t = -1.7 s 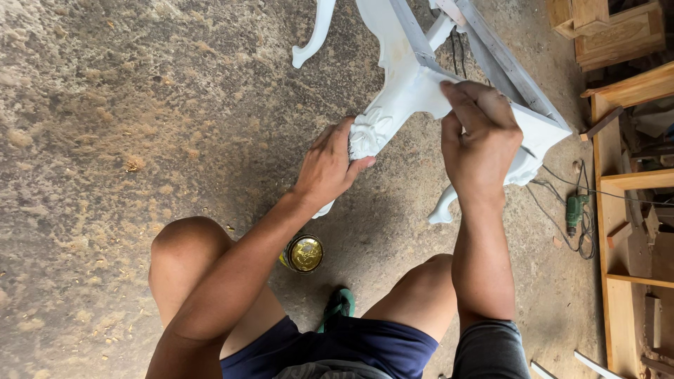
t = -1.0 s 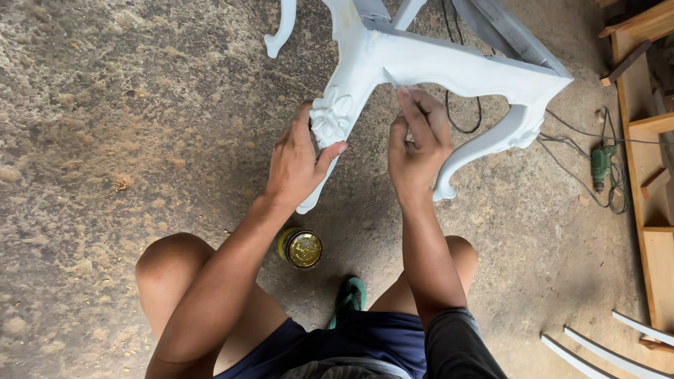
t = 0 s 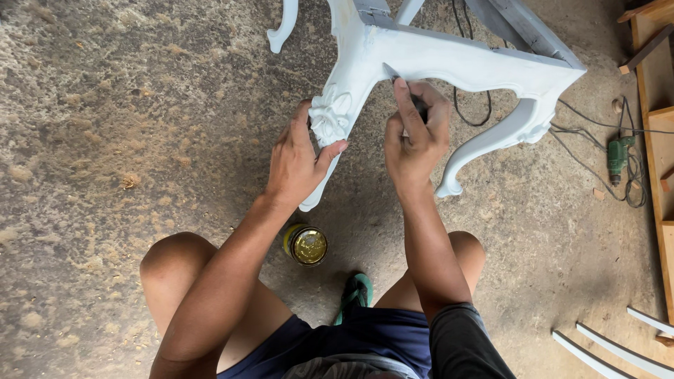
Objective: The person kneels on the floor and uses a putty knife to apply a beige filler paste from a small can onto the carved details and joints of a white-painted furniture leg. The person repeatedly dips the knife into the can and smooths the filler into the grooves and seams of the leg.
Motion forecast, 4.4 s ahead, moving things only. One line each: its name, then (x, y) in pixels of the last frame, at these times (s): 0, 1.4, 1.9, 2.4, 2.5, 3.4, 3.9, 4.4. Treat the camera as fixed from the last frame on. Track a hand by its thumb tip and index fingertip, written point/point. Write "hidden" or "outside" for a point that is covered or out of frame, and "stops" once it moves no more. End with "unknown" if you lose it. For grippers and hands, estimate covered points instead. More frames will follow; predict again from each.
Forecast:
white carved wooden table frame: (451, 61) (444, 61) (440, 55) (448, 73) (445, 77) (358, 133) (416, 186) (416, 186)
pointed metal putty knife: (412, 97) (411, 92) (422, 89) (561, 138) (552, 144) (456, 184) (411, 227) (374, 240)
round gold can lid: (310, 246) (310, 246) (310, 246) (310, 246) (310, 246) (310, 246) (310, 246) (296, 223)
left hand: (343, 145)/(305, 100) (345, 144)/(307, 99) (348, 141)/(311, 97) (340, 153)/(305, 111) (332, 153)/(296, 110) (252, 155)/(218, 124) (323, 260)/(317, 221) (312, 242)/(308, 204)
right hand: (405, 111)/(399, 83) (409, 113)/(400, 83) (426, 92)/(417, 68) (545, 114)/(560, 101) (536, 123)/(540, 113) (435, 175)/(444, 158) (405, 231)/(406, 225) (377, 251)/(366, 230)

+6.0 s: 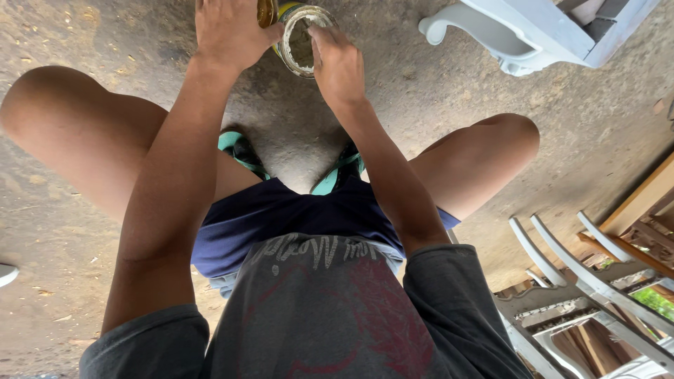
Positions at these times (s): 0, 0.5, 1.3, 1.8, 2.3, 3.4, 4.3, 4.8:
white carved wooden table frame: (548, 29) (548, 29) (548, 29) (548, 29) outside outside hidden hidden
pointed metal putty knife: (315, 34) (308, 32) (399, 83) (393, 97) (427, 92) (668, 29) outside outside
round gold can lid: hidden hidden (295, 23) (307, 41) (299, 30) stops
right hand: (315, 39)/(312, 26) (312, 36)/(310, 24) (427, 93)/(424, 84) (392, 127)/(392, 113) (420, 113)/(424, 104) (644, 38)/(661, 18) outside outside

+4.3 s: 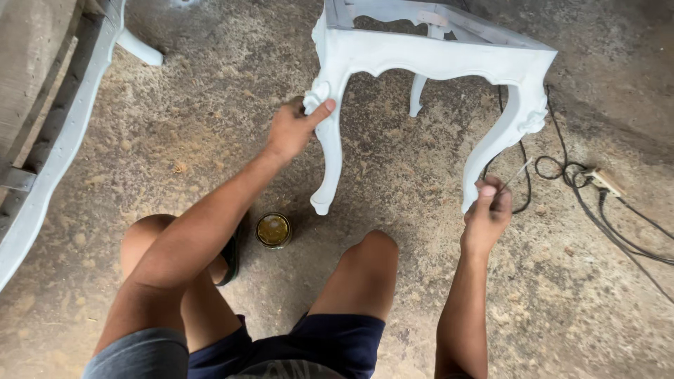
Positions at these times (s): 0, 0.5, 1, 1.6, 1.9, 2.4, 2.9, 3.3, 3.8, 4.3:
white carved wooden table frame: (427, 59) (411, 39) (412, 62) (436, 85) (432, 91) (435, 91) (432, 93) (433, 91) stops
pointed metal putty knife: (503, 187) (533, 129) (483, 124) (485, 131) (483, 124) (487, 123) (485, 123) (481, 122) (482, 120) (480, 117)
left hand: (332, 105)/(319, 117) (348, 98)/(331, 104) (341, 136)/(323, 133) (325, 161)/(306, 149) (324, 165)/(304, 148) (325, 162)/(307, 148) (324, 166)/(306, 151) (326, 165)/(307, 152) (323, 164)/(304, 149) (322, 165)/(301, 149)
right hand: (489, 186)/(487, 181) (517, 143)/(520, 134) (476, 136)/(483, 124) (477, 147)/(492, 127) (472, 145)/(486, 125) (472, 150)/(489, 127) (469, 149)/(486, 127) (470, 149)/(486, 124) (466, 145)/(481, 121) (459, 145)/(480, 120)

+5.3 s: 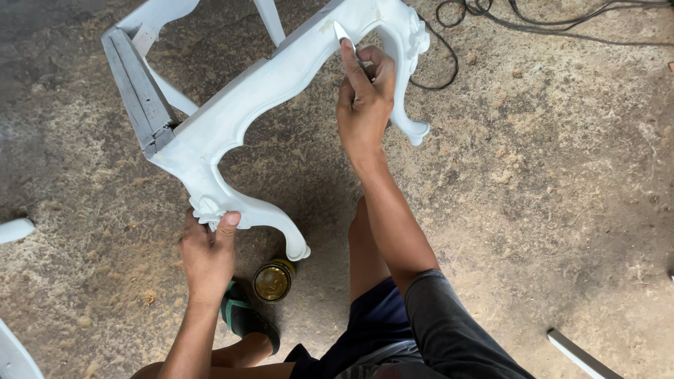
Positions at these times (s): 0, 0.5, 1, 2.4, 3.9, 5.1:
white carved wooden table frame: (269, 82) (268, 81) (269, 81) (256, 67) (256, 68) (245, 68)
pointed metal putty knife: (345, 42) (331, 52) (340, 41) (289, 89) (308, 94) (213, 114)
left hand: (238, 212)/(215, 212) (237, 210)/(213, 206) (237, 208)/(210, 201) (231, 196)/(213, 199) (236, 192)/(215, 191) (254, 176)/(225, 170)
right hand: (352, 81)/(344, 45) (344, 91)/(337, 56) (348, 88)/(340, 53) (290, 113)/(287, 91) (325, 118)/(308, 92) (254, 130)/(216, 117)

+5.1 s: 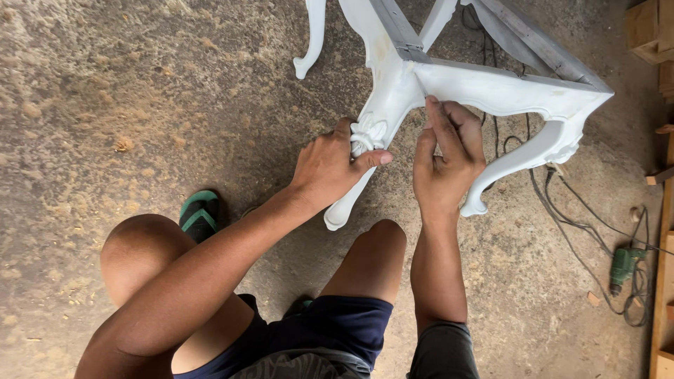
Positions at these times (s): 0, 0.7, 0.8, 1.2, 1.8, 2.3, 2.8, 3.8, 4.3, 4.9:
pointed metal putty knife: (425, 93) (448, 112) (449, 113) (449, 114) (451, 114) (458, 120) (453, 123) (463, 113) (469, 123) (449, 121)
left hand: (391, 156)/(351, 124) (393, 158)/(352, 130) (393, 160)/(351, 131) (393, 160)/(350, 126) (394, 163)/(351, 141) (396, 162)/(353, 137) (397, 161)/(356, 137) (406, 161)/(365, 141) stops
right hand: (433, 129)/(432, 99) (437, 128)/(431, 93) (434, 126)/(428, 92) (433, 128)/(427, 95) (439, 129)/(429, 96) (436, 127)/(425, 95) (440, 128)/(426, 97) (449, 116)/(428, 98) (457, 128)/(437, 103) (451, 134)/(440, 109)

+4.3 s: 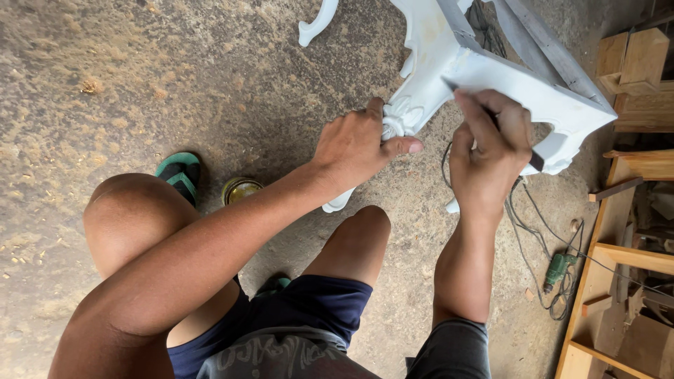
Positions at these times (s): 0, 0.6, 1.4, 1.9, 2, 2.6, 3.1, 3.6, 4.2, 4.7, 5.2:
white carved wooden table frame: (500, 74) (502, 83) (491, 76) (469, 88) (465, 93) (419, 130) (349, 171) (305, 167) (306, 177) (312, 178) (312, 178)
pointed metal putty knife: (492, 120) (471, 114) (523, 132) (528, 134) (521, 139) (467, 175) (386, 206) (345, 200) (325, 214) (280, 311) (336, 314)
small yellow filler can: (242, 193) (242, 193) (242, 193) (242, 193) (242, 193) (242, 193) (242, 193) (242, 193) (244, 189) (168, 215) (146, 179)
round gold can lid: (243, 196) (243, 196) (243, 196) (243, 196) (243, 196) (243, 196) (243, 196) (243, 196) (248, 188) (148, 210) (102, 186)
left hand: (421, 147)/(376, 119) (417, 149)/(374, 118) (421, 144)/(382, 117) (408, 156)/(372, 125) (401, 160)/(366, 130) (329, 147)/(312, 109) (252, 152)/(254, 105) (205, 150)/(208, 106) (222, 222)/(272, 203) (182, 256)/(138, 183) (151, 251)/(40, 175)
right hand: (477, 123)/(465, 94) (469, 128)/(467, 101) (517, 132)/(532, 102) (500, 132)/(525, 112) (494, 140)/(519, 119) (455, 167)/(470, 152) (372, 195)/(379, 184) (332, 189)/(340, 173) (327, 201)/(325, 182) (275, 331)/(281, 310) (348, 337)/(338, 314)

